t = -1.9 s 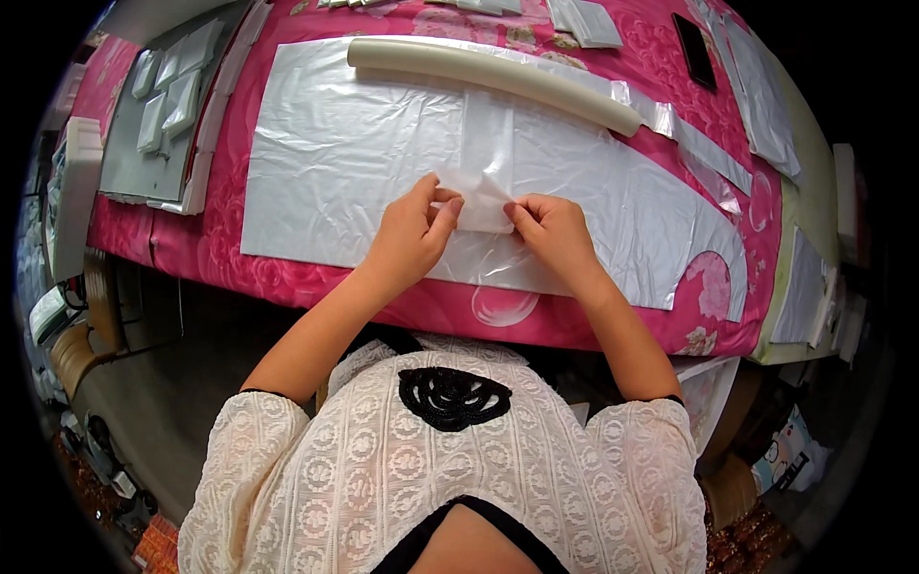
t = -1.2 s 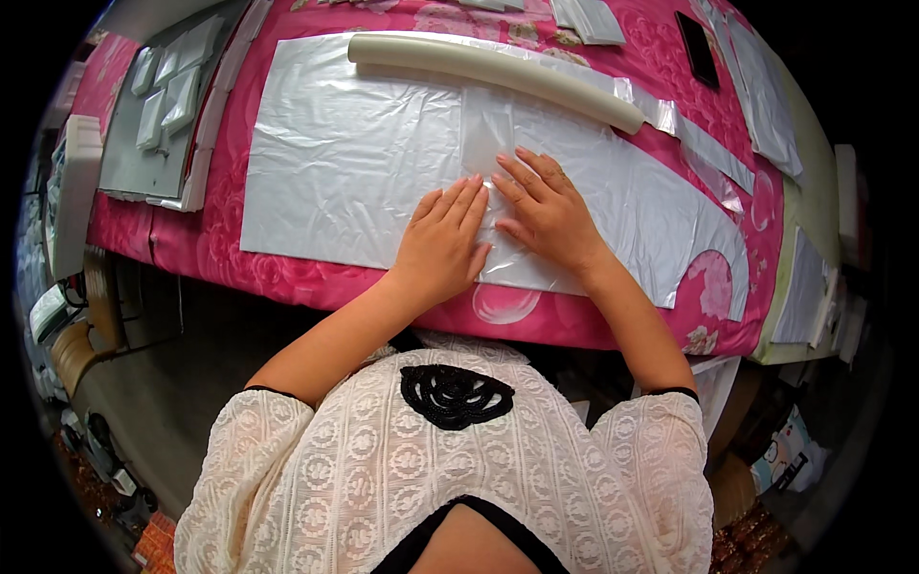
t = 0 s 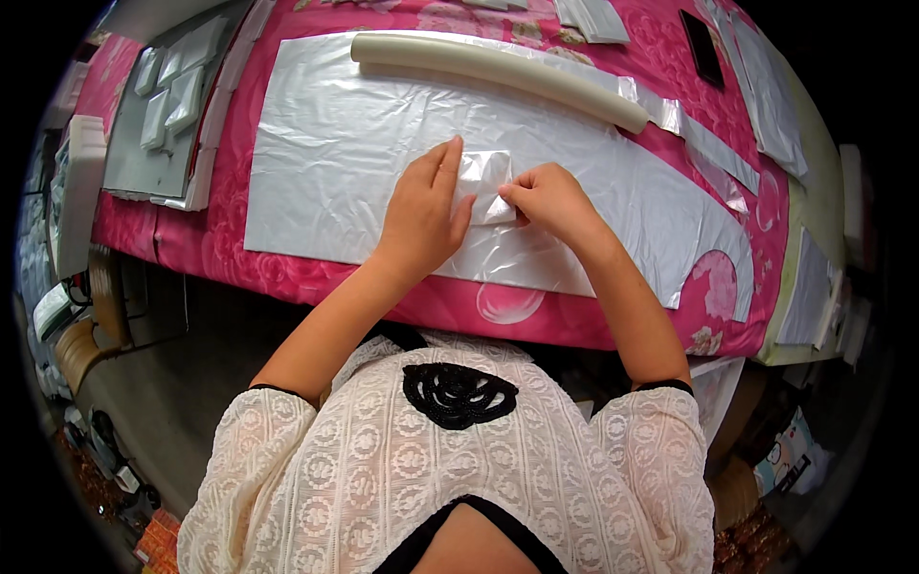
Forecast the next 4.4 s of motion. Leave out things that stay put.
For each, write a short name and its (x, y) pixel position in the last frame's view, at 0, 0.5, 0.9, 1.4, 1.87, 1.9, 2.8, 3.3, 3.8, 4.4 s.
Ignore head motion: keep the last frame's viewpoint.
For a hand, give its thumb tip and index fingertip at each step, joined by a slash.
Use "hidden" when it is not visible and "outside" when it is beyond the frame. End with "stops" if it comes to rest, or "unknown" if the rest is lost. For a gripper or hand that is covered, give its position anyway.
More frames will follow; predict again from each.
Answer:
cream plastic pipe: (504, 67) (504, 67) (504, 67) (504, 67) (504, 67) (504, 67) (504, 67) (504, 67) (504, 67) (506, 172)
thin translucent plastic apron: (485, 187) (492, 187) (467, 195) (390, 314) (667, 55) (664, 59) (664, 56) (663, 62) (589, 8) (593, 10)
stack of folded white plastic aprons: (593, 19) (593, 19) (593, 19) (593, 19) (593, 19) (593, 19) outside outside stops
left hand: (466, 197)/(452, 137) (519, 246)/(482, 154) (403, 303)/(413, 290) (379, 323)/(377, 321) (398, 243)/(403, 209) (397, 232)/(402, 197) (386, 202)/(391, 166) (392, 208)/(397, 173) (410, 235)/(418, 198) (516, 245)/(509, 177)
right hand: (503, 190)/(515, 213) (511, 216)/(529, 203) (419, 210)/(428, 152) (395, 300)/(390, 288) (675, 56)/(681, 56) (674, 58)/(683, 57) (471, 9)/outside (659, 76)/(682, 61) (563, 22)/(604, 15) (536, 269)/(546, 219)

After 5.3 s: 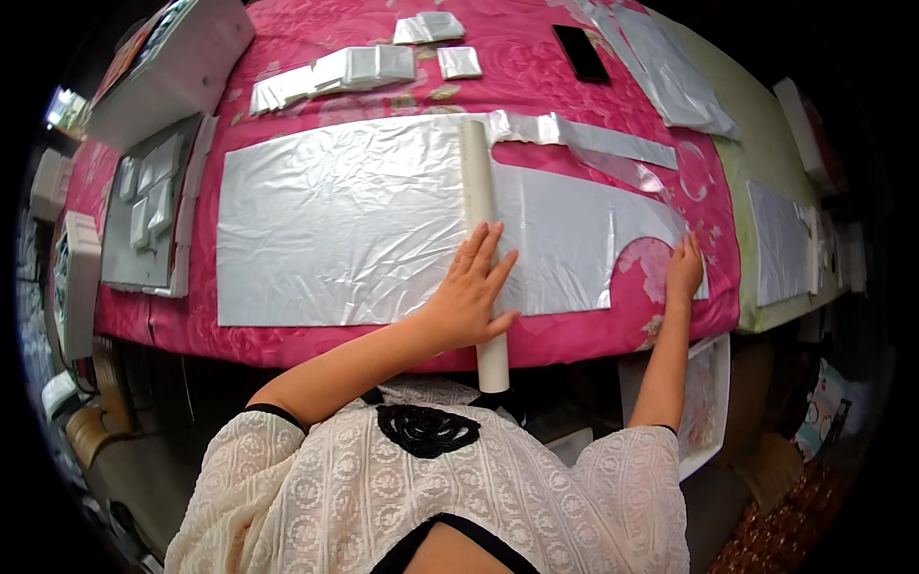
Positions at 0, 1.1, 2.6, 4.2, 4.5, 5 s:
thin translucent plastic apron: (416, 222) (385, 251) (383, 233) (393, 219) (399, 219) (387, 214)
left hand: (512, 312)/(513, 253) (318, 259)/(329, 267) (270, 252)/(272, 249) (461, 280)/(459, 227) (465, 281)/(463, 228) (474, 280)/(470, 229)
right hand: (680, 242)/(686, 234) (453, 338)/(462, 311) (476, 368)/(501, 365) (613, 106)/(593, 93) (711, 104)/(697, 87) (243, 246)/(249, 219)

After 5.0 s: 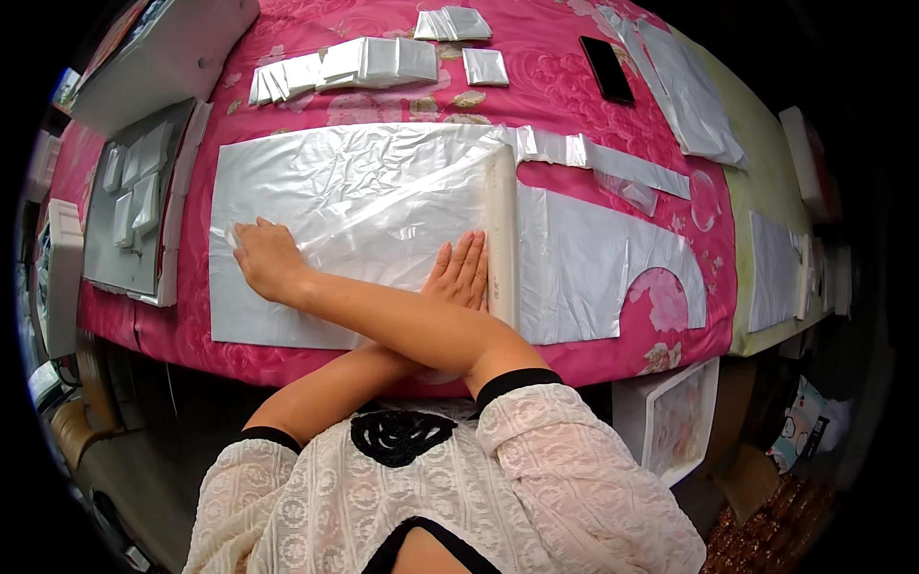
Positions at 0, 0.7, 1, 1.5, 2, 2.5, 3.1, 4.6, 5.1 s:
cream plastic pipe: (503, 270) (490, 279) (394, 286) (280, 293) (220, 287) (255, 298) (249, 297) (278, 289) (262, 292)
thin translucent plastic apron: (388, 222) (360, 243) (319, 244) (258, 264) (227, 265) (242, 274) (233, 269) (261, 255) (236, 266)
left hand: (480, 298)/(479, 246) (422, 295)/(429, 229) (270, 320)/(250, 270) (245, 397)/(221, 367) (269, 386)/(219, 360) (236, 359)/(229, 329) (288, 368)/(250, 332) (241, 272)/(249, 260) (210, 353)/(211, 339)
right hand: (234, 260)/(239, 228) (503, 299)/(495, 248) (353, 352)/(327, 312) (306, 295)/(273, 261) (194, 266)/(181, 232) (267, 310)/(239, 276) (268, 303)/(237, 291) (296, 354)/(264, 315) (283, 312)/(249, 280)

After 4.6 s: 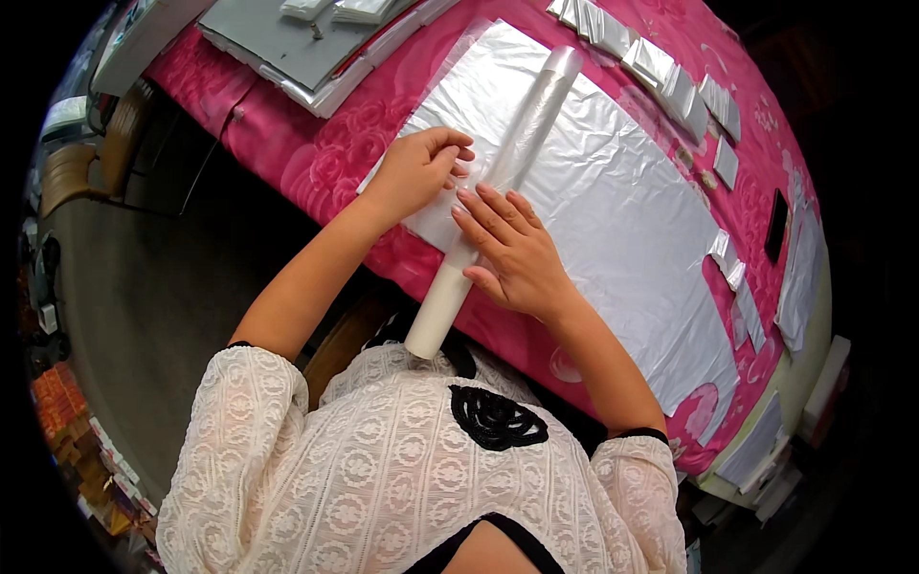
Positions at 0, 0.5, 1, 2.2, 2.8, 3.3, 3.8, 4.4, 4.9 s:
cream plastic pipe: (491, 198) (469, 186) (408, 146) (578, 230) (491, 291) (484, 290) (439, 355) (580, 259) (576, 266)
thin translucent plastic apron: (510, 158) (477, 145) (415, 123) (637, 214) (557, 274) (551, 272) (617, 248) stops
left hand: (456, 148)/(467, 142) (343, 197)/(354, 182) (388, 278)/(367, 229) (535, 294)/(530, 276) (453, 350)/(451, 343) (438, 346)/(437, 325) (373, 367)/(380, 352) (520, 366)/(568, 321) (511, 379)/(555, 332)
right hand: (463, 271)/(459, 211) (484, 224)/(474, 167) (378, 132)/(405, 69) (575, 221)/(581, 206) (665, 205)/(651, 207) (625, 220)/(621, 227) (709, 221)/(704, 223) (658, 189)/(655, 191) (594, 302)/(605, 265)

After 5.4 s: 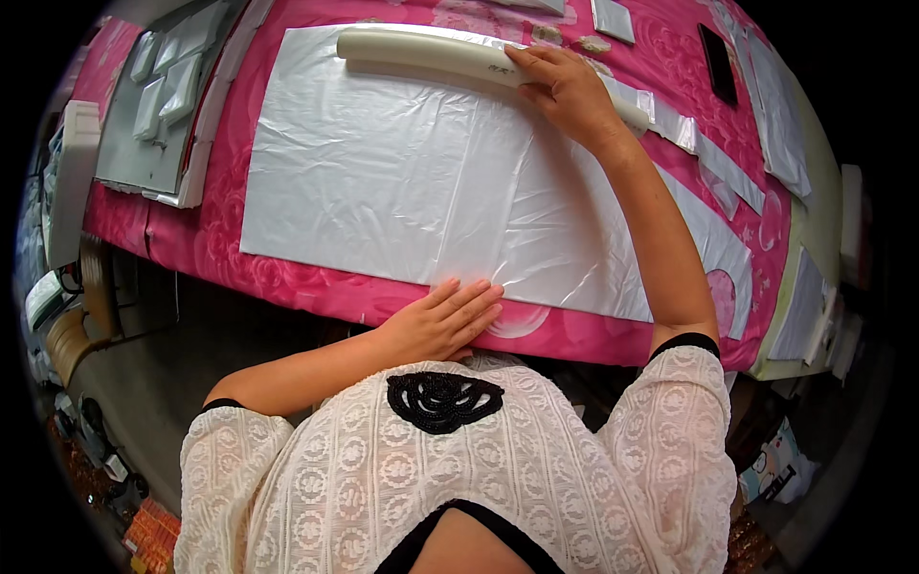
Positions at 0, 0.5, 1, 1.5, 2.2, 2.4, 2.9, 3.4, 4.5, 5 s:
thin translucent plastic apron: (482, 194) (468, 265) (476, 245) (497, 175) (501, 211) (483, 260) (474, 193) (479, 193) (361, 330) (630, 28)
left hand: (468, 351)/(492, 303) (446, 329)/(444, 316) (448, 259)/(472, 221) (476, 251)/(489, 193) (463, 242)/(482, 221) (445, 284)/(479, 248) (463, 218)/(430, 163) (508, 251)/(476, 159) (362, 331)/(364, 324) (393, 296)/(398, 260)
right hand: (525, 85)/(509, 51) (489, 271)/(462, 240) (504, 247)/(494, 227) (507, 205)/(521, 192) (521, 214)/(506, 196) (507, 257)/(493, 244) (498, 199)/(506, 216) (494, 210)/(511, 216) (384, 317)/(376, 300) (627, 31)/(638, 34)

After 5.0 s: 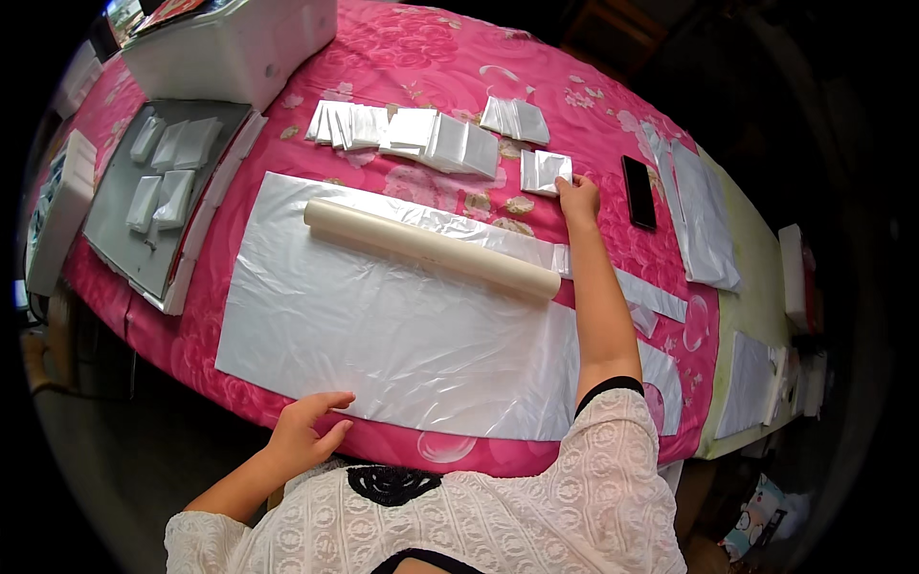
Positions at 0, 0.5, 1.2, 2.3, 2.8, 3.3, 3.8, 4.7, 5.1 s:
cream plastic pipe: (431, 247) (428, 271) (501, 360) (505, 364) (513, 377) (513, 369) stops
thin translucent plastic apron: (402, 323) (402, 323) (414, 301) (399, 328) (397, 306) (397, 306) (428, 315) (414, 318) (409, 319)
left hand: (342, 425)/(346, 396) (391, 409)/(396, 367) (504, 415)/(507, 354) (302, 309)/(304, 311) (457, 361)/(481, 324) (485, 370)/(496, 325) (483, 371)/(496, 326) (365, 319)/(359, 274) (362, 328)/(357, 309)
right hand: (550, 175)/(561, 174) (483, 315)/(493, 281) (632, 359)/(644, 340) (476, 460)/(504, 456) (478, 475)/(490, 476) (520, 306)/(514, 324) (714, 240)/(704, 220) unknown

